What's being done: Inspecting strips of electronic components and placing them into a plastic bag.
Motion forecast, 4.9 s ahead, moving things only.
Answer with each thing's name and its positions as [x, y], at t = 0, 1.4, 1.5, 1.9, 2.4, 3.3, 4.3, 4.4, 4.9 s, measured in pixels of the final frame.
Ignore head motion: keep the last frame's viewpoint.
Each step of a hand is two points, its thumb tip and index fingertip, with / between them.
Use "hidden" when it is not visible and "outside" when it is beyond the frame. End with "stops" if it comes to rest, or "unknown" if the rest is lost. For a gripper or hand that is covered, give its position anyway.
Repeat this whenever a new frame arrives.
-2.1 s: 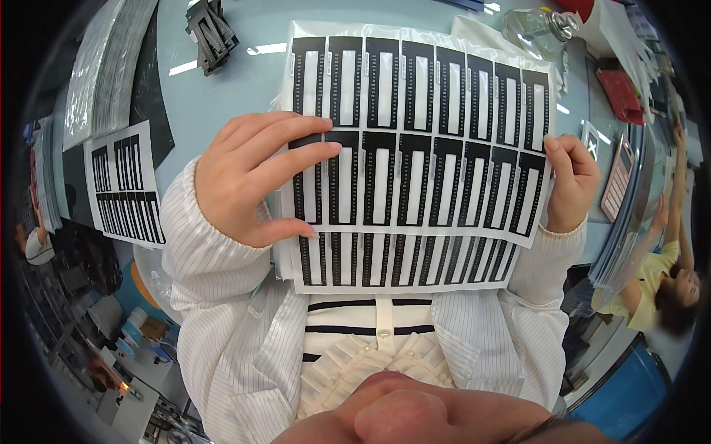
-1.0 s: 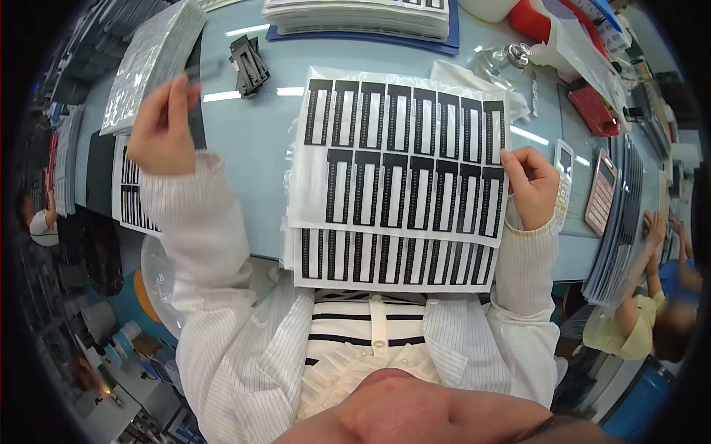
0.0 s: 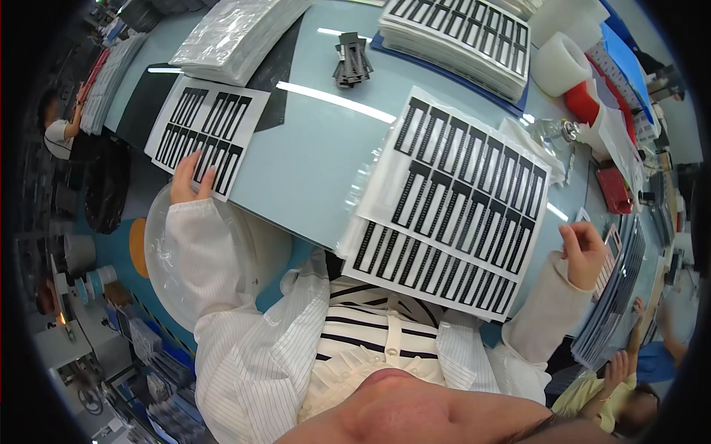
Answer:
white sheet of black strips: [458, 183] [458, 183] [458, 183] [458, 183] [458, 183] [458, 183] [458, 183] [458, 183] [472, 183]
black slotted strip: [237, 118] [241, 120] [241, 119] [251, 75] [382, 167] [392, 180] [391, 184] stops
left hand: [210, 168]/[198, 149] [226, 178]/[202, 155] [225, 179]/[201, 155] [222, 180]/[200, 155] [256, 172]/[252, 158] [355, 204]/[347, 202] [354, 207]/[347, 207] [354, 206]/[346, 206] [377, 167]/[361, 168]
right hand: [563, 227]/[567, 236] [240, 140]/[244, 112] [241, 135]/[245, 114] [257, 60]/[266, 59] [419, 194]/[418, 180] [400, 220]/[403, 200] [401, 224]/[409, 211] [438, 214]/[446, 201] [542, 236]/[549, 220]

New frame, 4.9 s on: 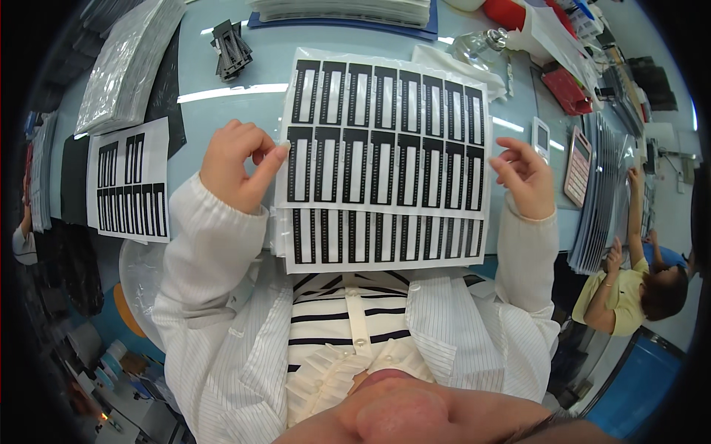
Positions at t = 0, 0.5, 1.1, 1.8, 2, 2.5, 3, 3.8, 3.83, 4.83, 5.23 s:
white sheet of black strips: [387, 133] [391, 135] [399, 130] [399, 107] [393, 113] [385, 130] outside outside outside outside outside
black slotted strip: [300, 164] [294, 166] [302, 163] [269, 144] [265, 157] [269, 173] outside outside outside outside outside
clear plastic film: hidden hidden hidden hidden hidden hidden [378, 188] [378, 188] [378, 188] [349, 180] [360, 183]
left hand: [280, 154]/[265, 162] [277, 150]/[265, 155] [279, 151]/[266, 157] [246, 120]/[238, 133] [251, 135]/[241, 151] [253, 156]/[245, 164] outside outside outside [285, 131]/[283, 109] [289, 96]/[289, 113]
right hand: [496, 163]/[499, 142] [484, 165]/[489, 135] [480, 136]/[483, 111] [509, 116]/[501, 123] [507, 119]/[500, 125] [508, 149]/[512, 159] outside outside outside [301, 111]/[293, 109] [309, 112]/[319, 112]

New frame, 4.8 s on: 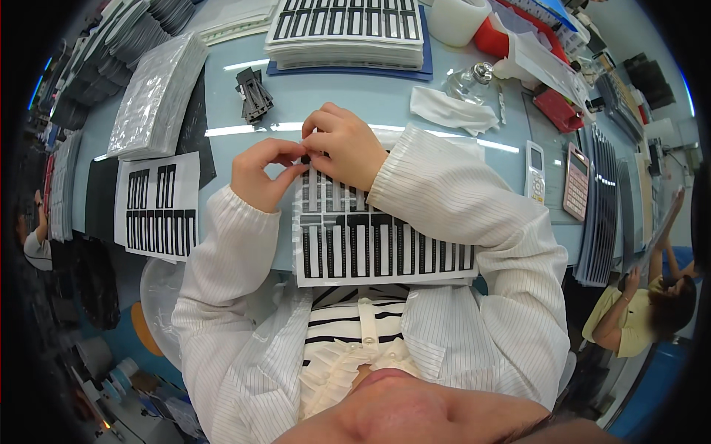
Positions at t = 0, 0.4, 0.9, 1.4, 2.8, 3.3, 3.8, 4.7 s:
white sheet of black strips: [380, 220] [380, 220] [380, 220] [380, 220] [409, 209] [396, 211] [401, 206] [406, 204]
clear plastic film: [361, 211] [370, 213] [367, 198] [369, 199] [478, 238] [387, 215] [408, 204] [406, 220]
left hand: [304, 169]/[302, 150] [307, 138]/[307, 153] [311, 138]/[306, 150] [325, 190]/[346, 160] [316, 196]/[341, 156] [322, 196]/[346, 158] [322, 198]/[345, 156] [354, 214]/[391, 189]
right hand: [317, 151]/[311, 150] [324, 153]/[333, 153] [398, 211]/[398, 208] [408, 206]/[402, 203] [533, 208]/[567, 166] [400, 159]/[404, 132] [446, 189]/[448, 173] [438, 225]/[424, 209]

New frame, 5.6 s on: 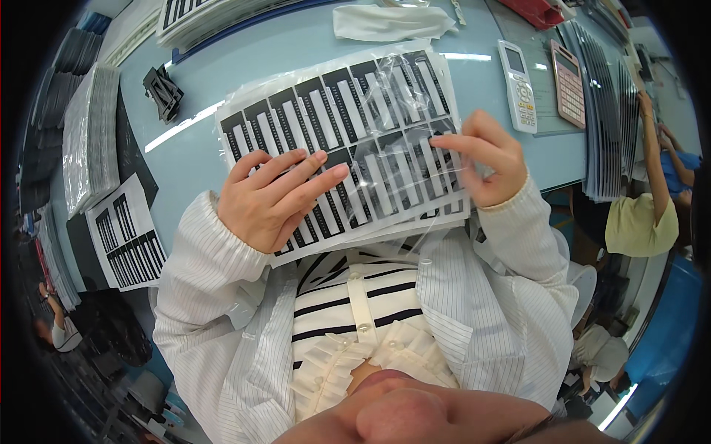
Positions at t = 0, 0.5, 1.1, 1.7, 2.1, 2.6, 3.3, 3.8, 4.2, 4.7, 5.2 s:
clear plastic film: [402, 155] [401, 161] [395, 155] [412, 154] [423, 160] [412, 155] [421, 160] [465, 156] [473, 151] [466, 148] [458, 146]
black slotted strip: [330, 205] [330, 205] [330, 205] [330, 205] [330, 205] [330, 205] [330, 205] [330, 205] [330, 205] [330, 205] [327, 190]
left hand: [301, 196]/[341, 167] [294, 189]/[314, 146] [302, 200]/[349, 180] [305, 196]/[346, 166] [313, 207]/[341, 174] [310, 206]/[343, 166] [309, 211]/[344, 183] [324, 217]/[342, 181] [354, 130]/[390, 91] [342, 187]/[370, 119] [337, 236]/[317, 133]
right hand: [476, 164]/[442, 145] [444, 186]/[430, 162] [437, 166]/[425, 148] [504, 187]/[497, 182] [521, 190]/[518, 189] [497, 206]/[484, 198] [512, 182]/[505, 175] [557, 155]/[548, 158] [554, 152]/[542, 155] [548, 158]/[534, 159] [540, 151]/[528, 153]

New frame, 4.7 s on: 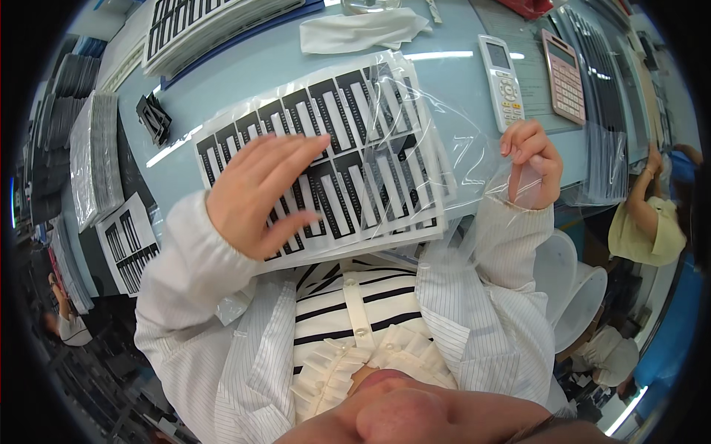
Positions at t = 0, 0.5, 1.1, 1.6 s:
black slotted strip: [308, 205] [289, 211] [244, 205] [256, 214]
left hand: [307, 206]/[324, 139] [307, 253]/[274, 158] [183, 191]/[265, 159] [201, 179]/[289, 165]
right hand: [536, 162]/[520, 163] [527, 155]/[513, 157] [525, 157]/[508, 154] [523, 157]/[507, 153]

